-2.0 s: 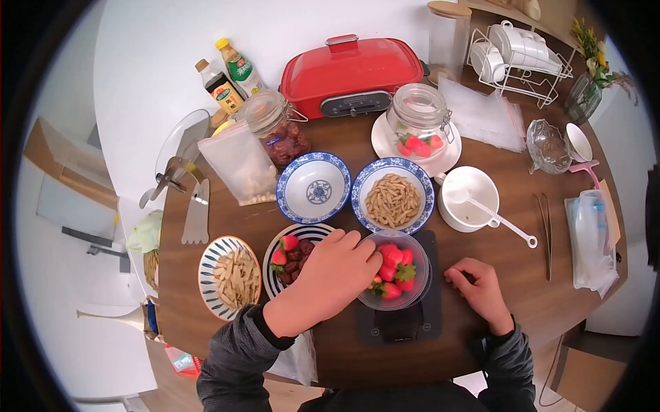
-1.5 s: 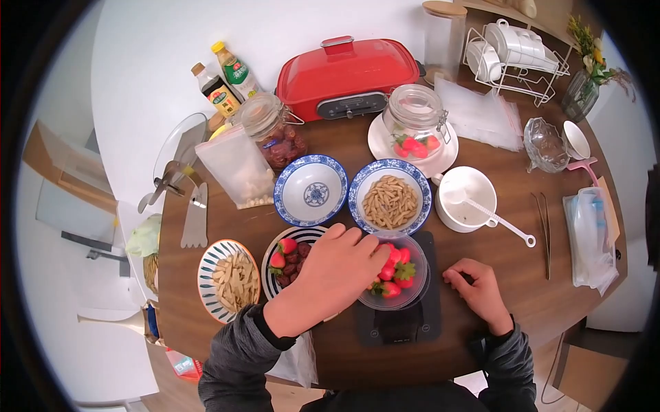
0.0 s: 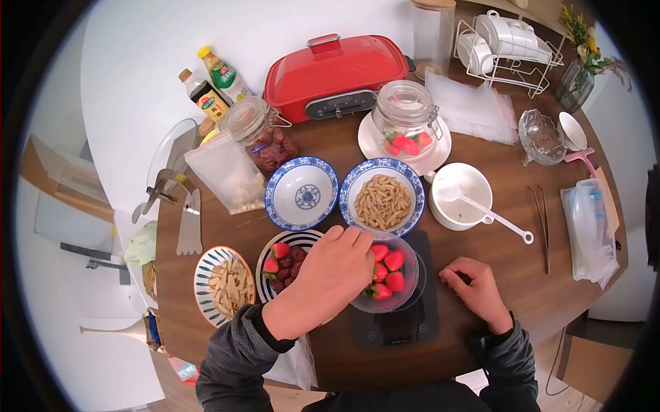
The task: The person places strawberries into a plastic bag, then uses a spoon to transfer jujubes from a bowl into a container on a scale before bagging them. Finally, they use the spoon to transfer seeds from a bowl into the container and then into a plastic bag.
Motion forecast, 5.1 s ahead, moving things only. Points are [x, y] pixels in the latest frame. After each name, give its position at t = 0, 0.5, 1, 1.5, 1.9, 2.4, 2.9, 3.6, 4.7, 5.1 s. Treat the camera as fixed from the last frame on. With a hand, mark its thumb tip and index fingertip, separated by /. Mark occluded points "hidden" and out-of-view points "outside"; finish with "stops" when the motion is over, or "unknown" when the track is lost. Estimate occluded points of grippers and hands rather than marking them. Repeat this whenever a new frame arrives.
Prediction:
left hand: [355, 270]/[354, 266] [343, 270]/[346, 255] [374, 280]/[378, 273] [352, 279]/[361, 254] [365, 285]/[373, 262] [341, 269]/[363, 250] [339, 274]/[348, 260] [334, 274]/[343, 262] [343, 275]/[342, 265] [344, 278]/[346, 266]

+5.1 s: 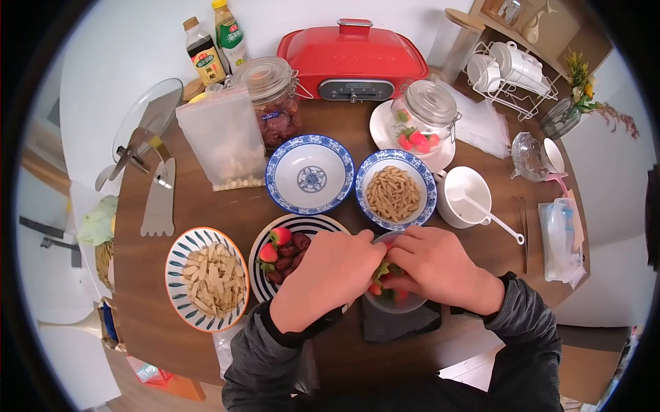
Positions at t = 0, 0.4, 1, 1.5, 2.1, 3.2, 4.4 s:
left hand: [364, 269]/[367, 256] [354, 275]/[365, 260] [352, 279]/[361, 268] [352, 279]/[354, 271] unknown
right hand: [395, 280]/[397, 262] [419, 271]/[422, 258] [412, 277]/[407, 266] [396, 292]/[399, 285] [422, 284]/[421, 278] [410, 297]/[404, 270] [403, 260]/[397, 253]

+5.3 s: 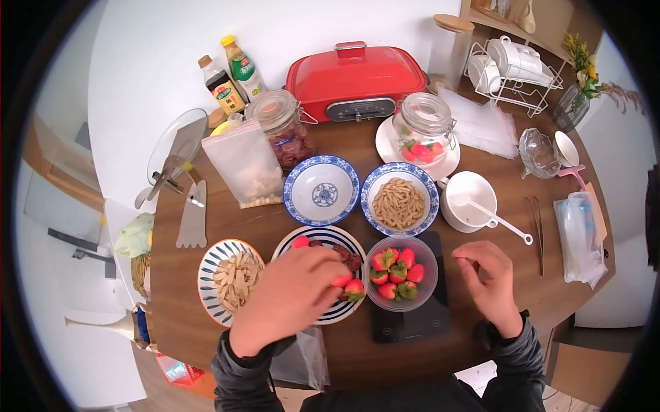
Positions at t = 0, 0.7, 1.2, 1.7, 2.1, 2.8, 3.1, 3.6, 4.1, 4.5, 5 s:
clear zip plastic bag: [300, 358] [300, 358] [300, 358] [300, 358] [300, 358] [300, 358] [300, 358] [300, 358] outside [337, 411] [319, 404]
red strawberry with green leaves: [341, 280] [387, 284] stops
left hand: [335, 287]/[341, 273] [294, 256]/[294, 241] [306, 249]/[292, 249] [308, 254]/[296, 247] [307, 251]/[292, 246] [333, 289]/[328, 279] [275, 340]/[268, 335] [307, 371]/[302, 358] outside outside outside
right hand: [462, 261]/[459, 254] [464, 271]/[463, 265] [461, 275]/[459, 269] [467, 275]/[464, 270] [467, 264]/[462, 260] [460, 262]/[455, 258] [460, 264]/[455, 260] [465, 266]/[460, 262] outside outside/[376, 411] [376, 406]/[345, 399]

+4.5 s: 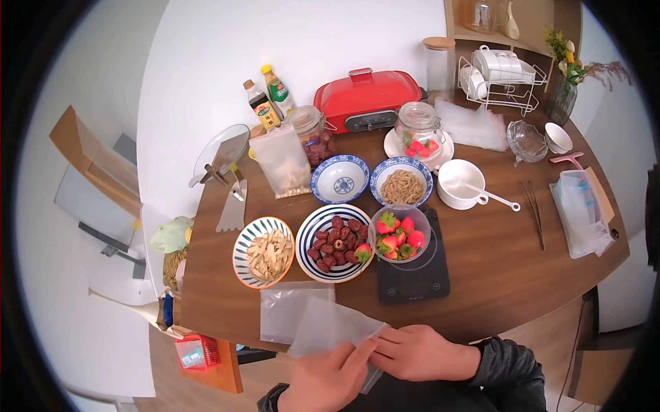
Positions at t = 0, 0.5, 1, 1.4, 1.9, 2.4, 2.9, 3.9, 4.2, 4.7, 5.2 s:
clear zip plastic bag: [335, 336] [320, 327] [306, 310] [304, 284] [292, 227] [319, 208] [321, 202] [337, 204] [350, 208] [352, 213] [331, 206]
red strawberry with green leaves: hidden hidden hidden hidden hidden hidden [396, 207] [355, 214] [345, 213] [345, 219] [324, 213]
left hand: [368, 361]/[372, 341] [374, 371]/[379, 354] [339, 353]/[336, 347] [294, 340]/[302, 324] [291, 281]/[308, 256] [326, 253]/[339, 234] [331, 237]/[338, 226] [350, 244]/[359, 230] [377, 263]/[384, 244] [376, 269]/[383, 243] [347, 254]/[355, 233]
right hand: [387, 364]/[374, 352] [376, 353]/[347, 338] [354, 345]/[334, 332] [369, 290]/[361, 273] [371, 287]/[357, 265] [410, 245]/[400, 224] [403, 215]/[397, 202] [389, 212]/[380, 190] [377, 221]/[373, 182] [389, 213]/[378, 194] [396, 192]/[391, 172]

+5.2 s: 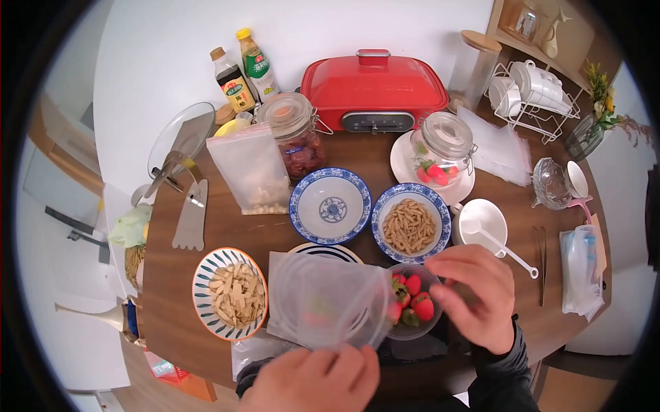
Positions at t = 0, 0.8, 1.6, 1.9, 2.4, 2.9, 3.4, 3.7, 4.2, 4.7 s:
clear zip plastic bag: [330, 302] [332, 296] [335, 332] [332, 341] [347, 320] [294, 283] [322, 289] [326, 294] [353, 303] [309, 291]
red strawberry with green leaves: [319, 311] [317, 300] [327, 332] [310, 342] [297, 317] hidden hidden hidden hidden hidden
red strawberry with green leaves: hidden hidden hidden hidden hidden [369, 309] [377, 302] [401, 326] [293, 299] [264, 295]
left hand: [354, 379]/[368, 357] [345, 367]/[362, 347] [390, 407]/[395, 383] outside/[396, 389] outside/[379, 402] [298, 343]/[302, 327] [320, 358]/[341, 335] [346, 368]/[354, 344] [377, 389]/[386, 365] [327, 361]/[339, 338]
right hand: [431, 293]/[434, 271] [423, 280]/[417, 270] [400, 355]/[364, 332] [369, 367]/[336, 339] [395, 365]/[367, 352] [440, 307]/[438, 292] [404, 323]/[389, 305] [422, 330]/[418, 303] [437, 322]/[431, 313] [426, 316]/[427, 296]

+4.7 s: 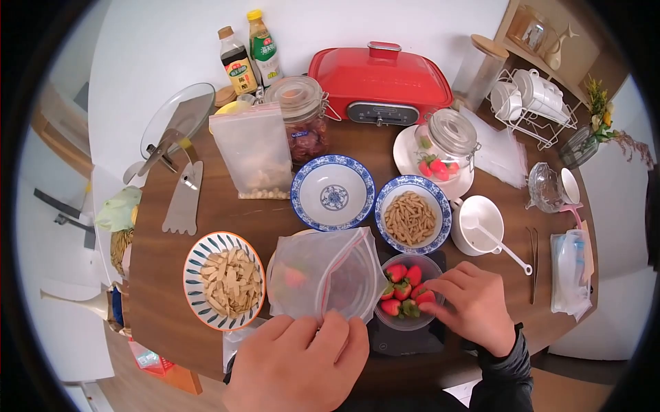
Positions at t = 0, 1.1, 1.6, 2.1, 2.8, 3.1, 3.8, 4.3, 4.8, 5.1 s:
clear zip plastic bag: [325, 276] [358, 284] [373, 287] [351, 285] [344, 265] [346, 266] [356, 269] [356, 271] [357, 280] [364, 285]
red strawberry with green leaves: [294, 276] [312, 276] hidden hidden hidden hidden hidden hidden hidden hidden
red strawberry with green leaves: [423, 296] [443, 300] [338, 277] [332, 277] [322, 277] [323, 268] hidden hidden hidden hidden
red strawberry with green leaves: hidden hidden hidden [389, 299] [389, 299] [389, 299] [389, 298] [389, 304] [436, 304] [389, 299]
left hand: [342, 350]/[357, 325] [390, 377]/[395, 354] [394, 392]/[401, 367] [357, 357]/[366, 337] [334, 344]/[350, 315] [334, 337]/[352, 310] [352, 340]/[370, 318] [359, 342]/[372, 322] [368, 347]/[375, 330] [378, 353]/[386, 339]
right hand: [430, 306]/[433, 286] [441, 319]/[453, 289] [460, 318]/[467, 312] [443, 316]/[448, 299] [455, 305]/[462, 290] [446, 294]/[449, 280] [400, 307]/[398, 287] [397, 305]/[400, 298] [470, 303]/[469, 295] [422, 320]/[420, 306]

